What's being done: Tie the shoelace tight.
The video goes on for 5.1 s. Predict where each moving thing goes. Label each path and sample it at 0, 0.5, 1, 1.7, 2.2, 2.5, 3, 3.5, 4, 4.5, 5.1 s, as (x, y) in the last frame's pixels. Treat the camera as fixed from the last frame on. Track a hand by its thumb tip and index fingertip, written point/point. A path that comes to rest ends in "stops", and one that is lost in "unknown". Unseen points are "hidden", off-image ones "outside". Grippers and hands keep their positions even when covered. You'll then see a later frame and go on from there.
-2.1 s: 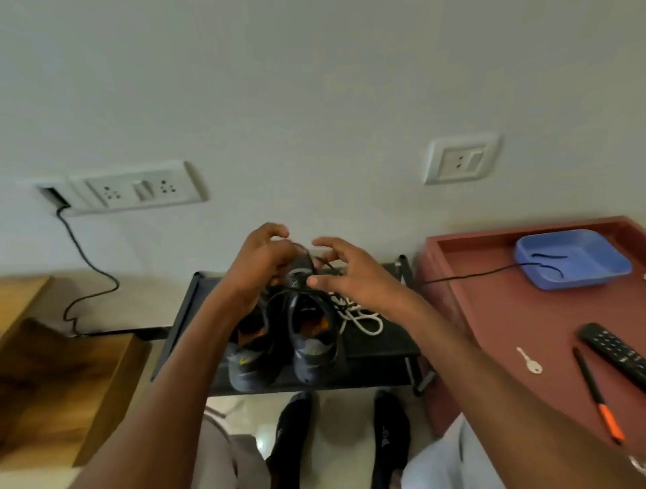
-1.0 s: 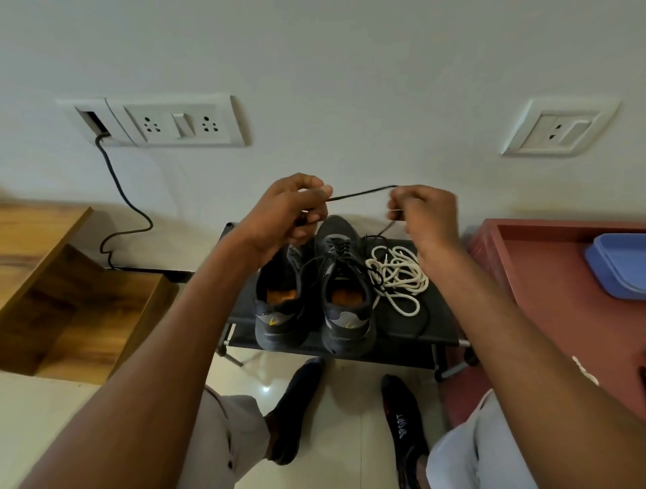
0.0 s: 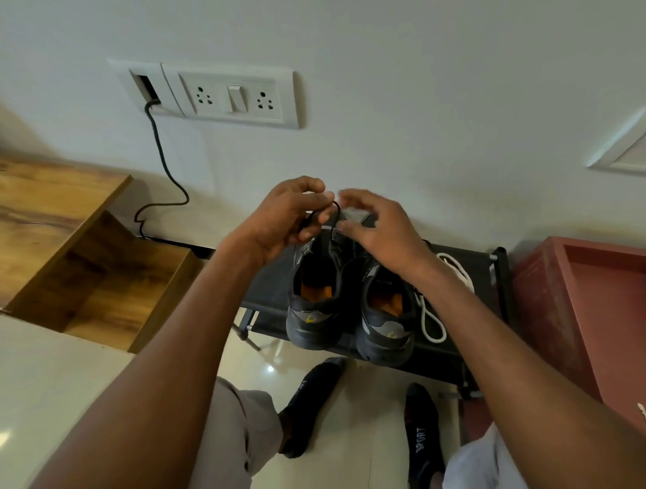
black shoelace: (337, 210) (351, 211) (350, 216) (349, 223) (343, 229) (340, 228) (331, 232) stops
dark grey sneaker with orange insole: (318, 282) (318, 282) (318, 282) (318, 282) (311, 282) (304, 282) stops
left hand: (329, 197)/(321, 193) (340, 197)/(335, 201) (337, 197)/(336, 205) (335, 240)/(325, 233) (299, 245)/(323, 235) (301, 241)/(325, 234) (301, 241)/(326, 238) (302, 241)/(325, 237) (306, 242)/(325, 236) (318, 239)/(327, 233) (313, 241)/(325, 235)
right hand: (340, 224)/(335, 207) (349, 235)/(349, 204) (368, 230)/(368, 204) (350, 220)/(349, 218) (342, 230)/(339, 228) (342, 225)/(337, 226) (337, 233)/(339, 232) (343, 233)/(342, 232) (335, 231)/(332, 232) (337, 232)/(334, 232) (329, 233)/(327, 228)

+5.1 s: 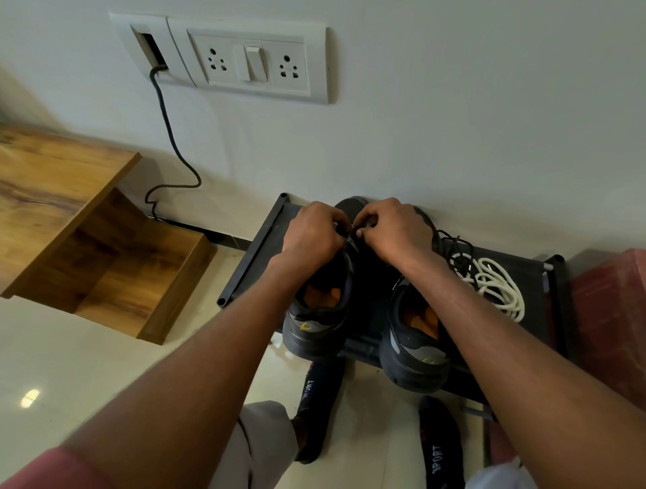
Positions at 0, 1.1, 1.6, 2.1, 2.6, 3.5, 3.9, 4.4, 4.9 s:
black shoelace: (357, 227) (339, 217) (325, 213) (334, 201) (350, 194) (329, 223) stops
dark grey sneaker with orange insole: (323, 283) (316, 273) (323, 274) (340, 278) (347, 278) stops
left hand: (337, 237)/(351, 231) (308, 217)/(310, 224) (291, 209)/(293, 212) (323, 189)/(319, 197) (335, 189)/(325, 202) (316, 242)/(317, 239) (313, 245)/(315, 235) (323, 243)/(320, 236) (303, 237)/(318, 234)
right hand: (357, 229)/(354, 223) (343, 237)/(336, 207) (345, 240)/(359, 242) (356, 234)/(350, 206) (347, 200)/(342, 199) (334, 223)/(331, 219) (335, 224)/(326, 223) (335, 223)/(336, 222) (343, 226)/(330, 226)

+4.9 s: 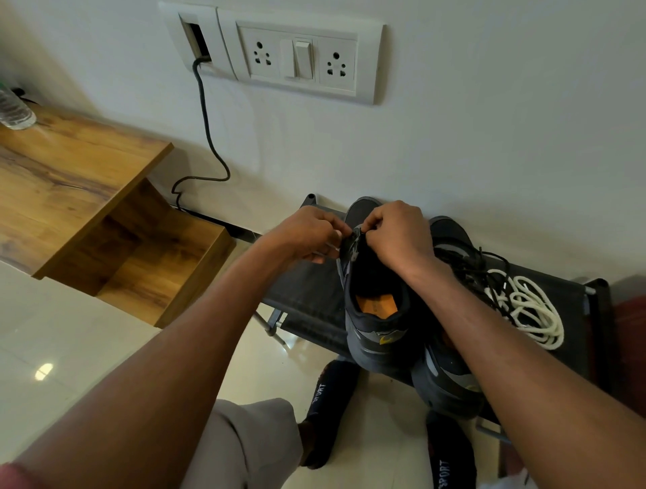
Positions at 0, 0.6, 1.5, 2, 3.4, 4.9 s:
black shoelace: (357, 231) (357, 231) (336, 222) (360, 216) (359, 230) (358, 236)
dark grey sneaker with orange insole: (376, 287) (375, 289) (362, 282) (372, 281) (376, 294) (375, 297)
left hand: (333, 240)/(349, 239) (351, 231)/(347, 235) (341, 169)/(332, 180) (354, 206)/(348, 224) (354, 213)/(343, 233) (355, 236)/(341, 245)
right hand: (375, 232)/(361, 231) (363, 235)/(356, 234) (381, 252)/(395, 242) (402, 244)/(412, 247) (399, 245)/(388, 233) (367, 240)/(375, 225)

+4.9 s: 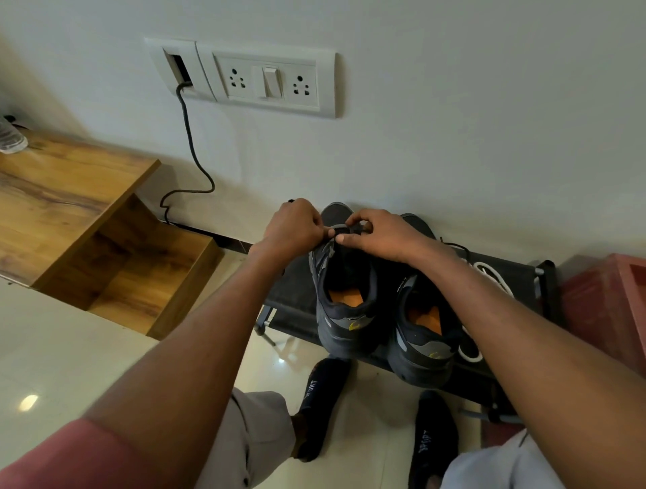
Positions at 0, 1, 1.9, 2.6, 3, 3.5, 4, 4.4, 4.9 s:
black shoelace: (331, 233) (332, 228) (308, 222) (320, 130) outside (362, 144) (358, 211) (348, 196) (335, 207)
left hand: (328, 234)/(316, 242) (327, 221)/(321, 241) (291, 192)/(296, 219) outside unknown
right hand: (338, 236)/(346, 223) (351, 228)/(351, 227) (354, 220)/(359, 238) outside outside (442, 31)/(437, 40) (377, 192)/(376, 178) (369, 198)/(363, 195) (338, 221)/(332, 207)

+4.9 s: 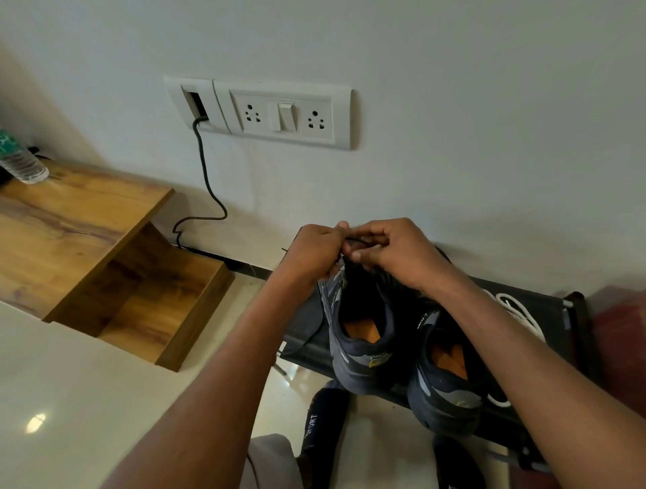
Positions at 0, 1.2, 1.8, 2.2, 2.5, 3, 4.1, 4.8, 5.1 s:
black shoelace: (350, 240) (357, 268) (357, 263) (353, 227) (352, 210) (363, 216) (315, 295) (329, 267) (320, 262)
left hand: (343, 219)/(349, 250) (347, 275)/(358, 275) (351, 260)/(349, 270) (344, 184)/(349, 200) (355, 234)/(359, 229) (350, 220)/(356, 217) (298, 280)/(287, 287) (330, 237)/(340, 268) (298, 244)/(303, 256)
right hand: (353, 255)/(347, 240) (358, 267)/(355, 264) (366, 272)/(359, 274) (349, 255)/(350, 250) (360, 195)/(363, 190) (366, 202)/(355, 202) (336, 268)/(333, 270) (345, 246)/(340, 247) (327, 255)/(330, 254)

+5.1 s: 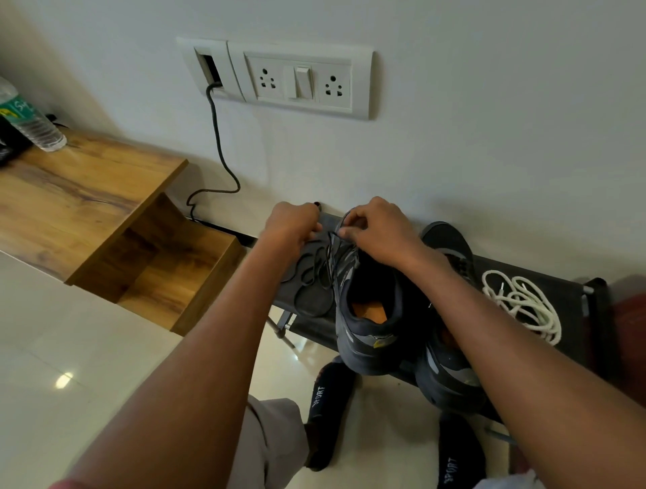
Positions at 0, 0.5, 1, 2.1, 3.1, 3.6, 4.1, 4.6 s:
black shoelace: (333, 237) (358, 199) (388, 212) (373, 224) (380, 241) (382, 242) (382, 245) (384, 247)
left hand: (311, 218)/(316, 230) (332, 161)/(355, 190) (397, 193)/(393, 219) (365, 236)/(360, 238) (372, 235)/(370, 242) (369, 246)/(369, 252) (373, 250)/(374, 255) (368, 245)/(374, 247)
right hand: (340, 231)/(344, 229) (359, 174)/(355, 202) (397, 223)/(388, 170) (391, 215)/(389, 213) (382, 254)/(385, 247) (394, 256)/(395, 250) (391, 257)/(393, 251) (389, 254)/(389, 250)

